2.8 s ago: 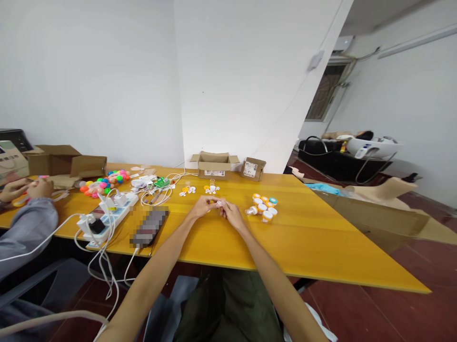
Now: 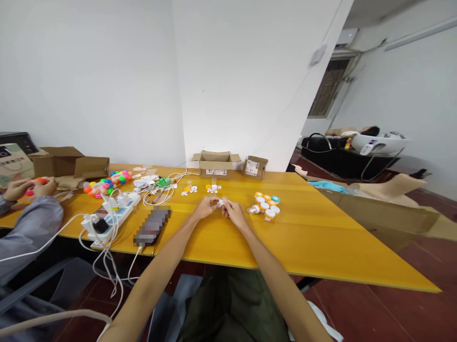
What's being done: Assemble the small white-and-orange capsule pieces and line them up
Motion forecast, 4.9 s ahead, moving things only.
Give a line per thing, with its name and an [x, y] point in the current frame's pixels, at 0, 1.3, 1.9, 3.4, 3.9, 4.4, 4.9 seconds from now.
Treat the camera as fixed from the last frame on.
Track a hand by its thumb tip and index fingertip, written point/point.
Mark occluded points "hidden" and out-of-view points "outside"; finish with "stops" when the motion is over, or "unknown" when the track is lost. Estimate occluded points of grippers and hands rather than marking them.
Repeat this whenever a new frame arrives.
left hand: [222, 205]/[224, 204] [217, 208]/[220, 205] [214, 211]/[216, 203] [223, 204]/[223, 201] stops
right hand: [221, 198]/[221, 211] [222, 205]/[221, 206] [221, 209]/[219, 208] [218, 201]/[218, 203] [219, 203]/[220, 202] stops

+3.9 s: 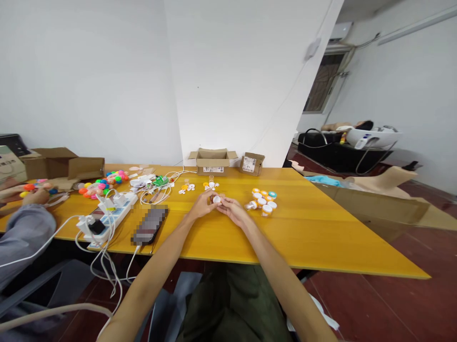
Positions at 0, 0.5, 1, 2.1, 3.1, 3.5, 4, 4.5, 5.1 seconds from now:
small white plastic insert: hidden hidden [207, 188] [207, 190] [206, 197] [208, 198] stops
left hand: [220, 203]/[219, 200] [220, 204]/[219, 200] [220, 204]/[220, 200] [209, 189]/[209, 196] [207, 200]/[210, 201] [206, 200]/[211, 199] [216, 203]/[216, 204] stops
right hand: [216, 200]/[217, 199] [217, 200]/[219, 199] [217, 199]/[219, 198] [217, 200]/[216, 199] [211, 210]/[212, 202] [211, 212]/[210, 204] [212, 208]/[214, 200] stops

